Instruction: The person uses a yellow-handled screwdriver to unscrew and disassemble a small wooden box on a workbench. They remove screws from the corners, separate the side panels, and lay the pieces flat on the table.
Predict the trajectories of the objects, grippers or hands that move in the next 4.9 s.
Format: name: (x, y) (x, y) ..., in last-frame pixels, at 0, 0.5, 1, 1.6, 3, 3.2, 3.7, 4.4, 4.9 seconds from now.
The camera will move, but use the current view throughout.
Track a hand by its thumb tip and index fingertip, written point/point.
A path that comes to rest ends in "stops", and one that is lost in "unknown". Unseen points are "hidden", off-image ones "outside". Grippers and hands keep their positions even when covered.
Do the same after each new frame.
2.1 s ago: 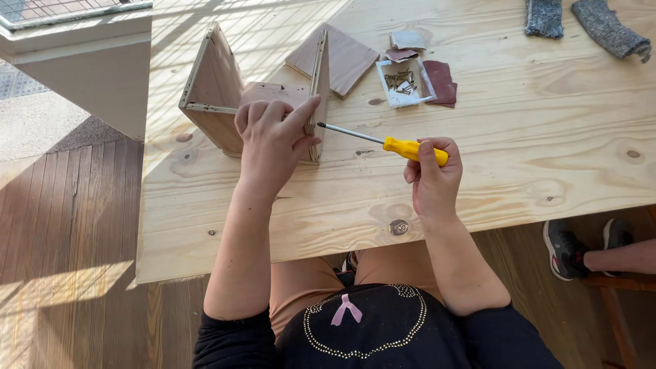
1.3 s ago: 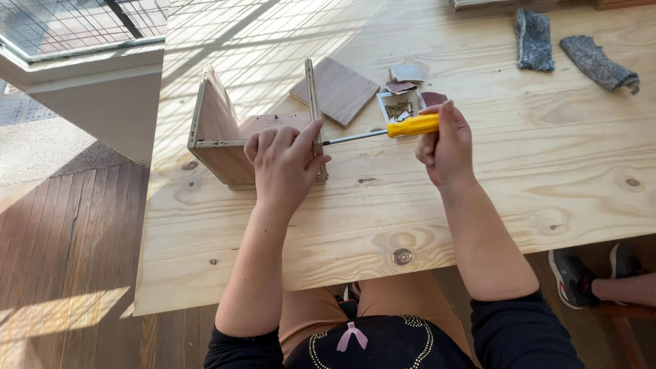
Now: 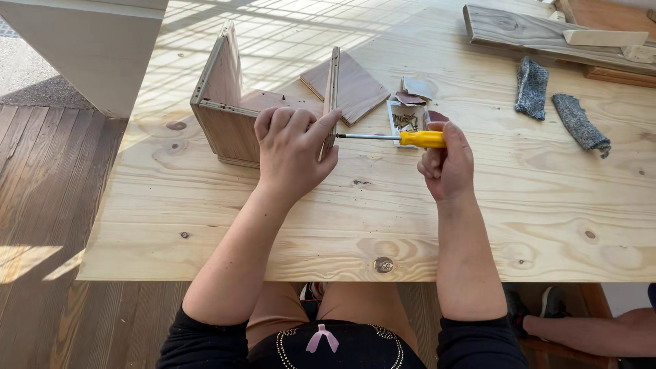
yellow-handled screwdriver: (405, 138) (404, 138) (407, 138) (405, 141) (411, 144) (412, 138) (411, 140) (363, 131) (367, 146)
right hand: (458, 125)/(431, 127) (449, 130)/(439, 118) (452, 128)/(437, 121) (451, 128)/(434, 124) (474, 135)/(433, 127) (467, 133)/(444, 131) (473, 131)/(444, 125) (342, 138)/(342, 132) (350, 138)/(354, 136)

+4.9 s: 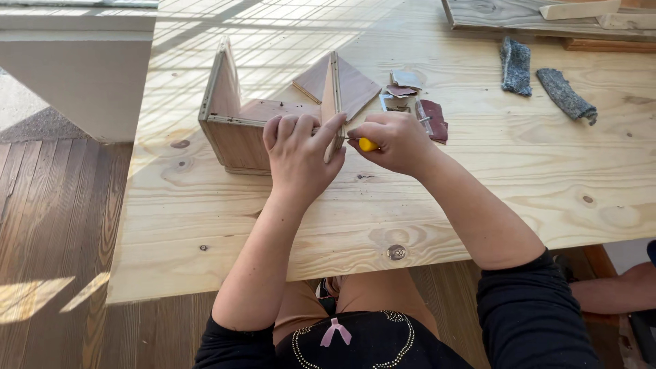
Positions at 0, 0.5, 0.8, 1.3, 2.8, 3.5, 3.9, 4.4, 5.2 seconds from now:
yellow-handled screwdriver: (370, 144) (439, 124) (375, 170) (363, 171) (391, 181) (371, 173) stops
plywood box: (261, 123) (262, 121) (261, 123) (260, 124) (286, 129) (271, 126) stops
plywood side panel: (332, 99) (332, 96) (331, 99) (328, 98) (356, 101) (339, 94) stops
left hand: (337, 147)/(340, 118) (335, 148)/(336, 117) (336, 147)/(336, 117) (338, 149)/(338, 117) (385, 152)/(375, 118) (343, 141)/(351, 117) stops
right hand: (353, 139)/(356, 136) (411, 115)/(417, 116) (349, 171)/(346, 159) (326, 175)/(340, 168) (362, 165)/(371, 178) (343, 173)/(353, 172) (339, 177)/(346, 168) (340, 173)/(351, 176) (341, 176)/(348, 173)

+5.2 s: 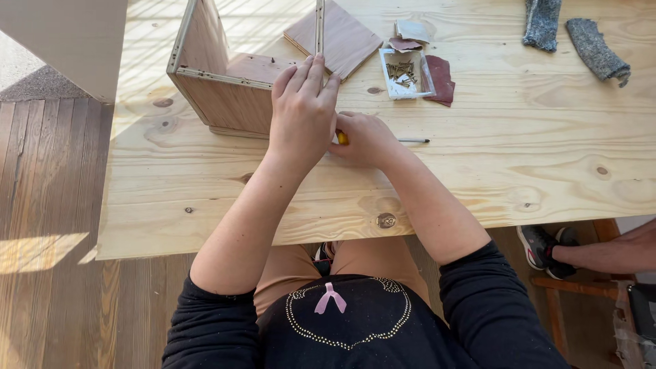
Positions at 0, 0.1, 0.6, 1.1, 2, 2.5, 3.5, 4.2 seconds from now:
yellow-handled screwdriver: (365, 138) (364, 138) (367, 140) (368, 142) (412, 148) (481, 120) (452, 117) (493, 128)
plywood box: (242, 82) (241, 82) (242, 82) (243, 81) (243, 81) (246, 78) (268, 69) (299, 105)
plywood side panel: (320, 43) (320, 43) (319, 45) (321, 44) (321, 45) (324, 40) (333, 54) (281, 67)
left hand: (326, 95)/(337, 78) (324, 95)/(336, 78) (324, 97)/(336, 77) (326, 93)/(337, 76) (326, 96)/(339, 76) (325, 95)/(337, 71) (320, 82)/(310, 88) (203, 82)/(217, 78)
right hand: (330, 140)/(337, 136) (333, 138)/(344, 140) (333, 135)/(345, 140) (329, 138)/(339, 137) (332, 135)/(336, 138) (417, 78)/(424, 78) (427, 81)/(429, 83) (555, 117)/(580, 107)

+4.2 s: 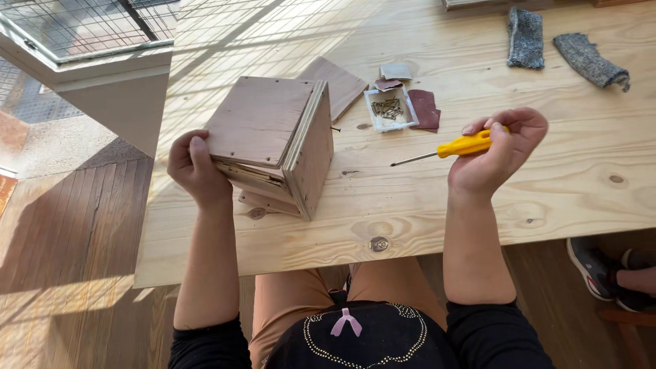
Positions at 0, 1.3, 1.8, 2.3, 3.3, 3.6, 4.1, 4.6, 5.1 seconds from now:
yellow-handled screwdriver: (451, 149) (404, 181) (404, 181) (404, 181) (377, 134) (376, 133) (383, 93) (383, 102) (387, 94)
small screw: (336, 129) (336, 129) (343, 117) hidden hidden hidden hidden hidden hidden
left hand: (199, 140)/(210, 136) (210, 154)/(207, 124) (209, 148)/(211, 123) (206, 150)/(208, 123) (201, 152)/(200, 125) (200, 151)/(199, 126) (205, 150)/(205, 124) stops
right hand: (494, 134)/(511, 122) (349, 134)/(350, 128) (357, 115)/(363, 122) (391, 116)/(401, 101) (387, 150)/(390, 129) (386, 147)/(388, 127) (427, 80)/(421, 87) (448, 89)/(416, 91) (423, 98)/(432, 80)

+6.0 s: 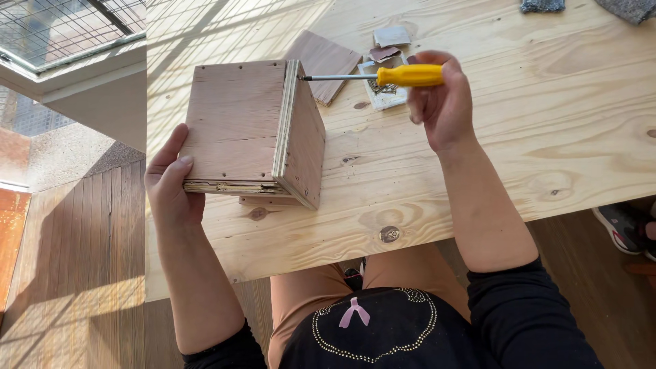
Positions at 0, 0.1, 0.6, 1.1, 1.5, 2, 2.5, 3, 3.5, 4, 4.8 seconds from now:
yellow-handled screwdriver: (381, 76) (381, 79) (381, 75) (382, 78) (384, 83) (384, 89) (420, 57) (431, 49) (461, 40) (471, 40) (424, 54)
plywood box: (258, 140) (258, 141) (257, 141) (276, 161) (277, 161) (277, 161) (276, 153) (293, 166) (298, 179) (274, 156) (274, 156)
plywood side panel: (235, 122) (235, 123) (234, 122) (219, 115) (273, 68) (302, 67) (271, 105) stops
left hand: (189, 160)/(183, 131) (189, 162)/(183, 131) (187, 161)/(179, 132) (183, 157)/(175, 132) (232, 79)/(229, 60) (266, 83)/(262, 63) (296, 87)/(281, 66) (271, 107)/(291, 108) (315, 80)/(321, 78) (376, 100)/(387, 102) (254, 214)/(212, 174)
right hand: (435, 76)/(427, 58) (455, 54)/(412, 73) (438, 62)/(417, 57) (432, 64)/(416, 64) (433, 69)/(418, 66) (433, 78)/(424, 65) (462, 57)/(445, 60) (481, 54)/(457, 59) (503, 55)/(482, 57) (509, 57)/(489, 57) (463, 61)/(445, 68)

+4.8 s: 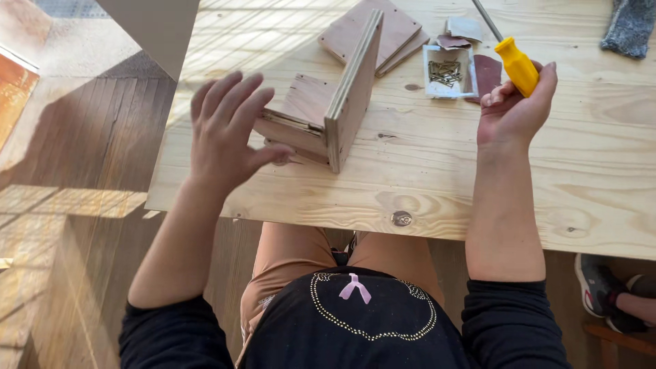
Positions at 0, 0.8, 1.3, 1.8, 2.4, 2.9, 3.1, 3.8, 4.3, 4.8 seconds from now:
yellow-handled screwdriver: (507, 49) (409, 188) (411, 177) (411, 172) (413, 170) stops
left hand: (296, 149)/(268, 95) (294, 140)/(261, 117) stops
right hand: (547, 67)/(524, 70) (461, 194)/(450, 200) (471, 174)/(444, 177) (466, 171)/(452, 166) (463, 169)/(451, 160) (477, 163)/(457, 157) (481, 168)/(452, 159) (469, 171)/(463, 163) (475, 173)/(456, 164) (483, 177)/(453, 161)

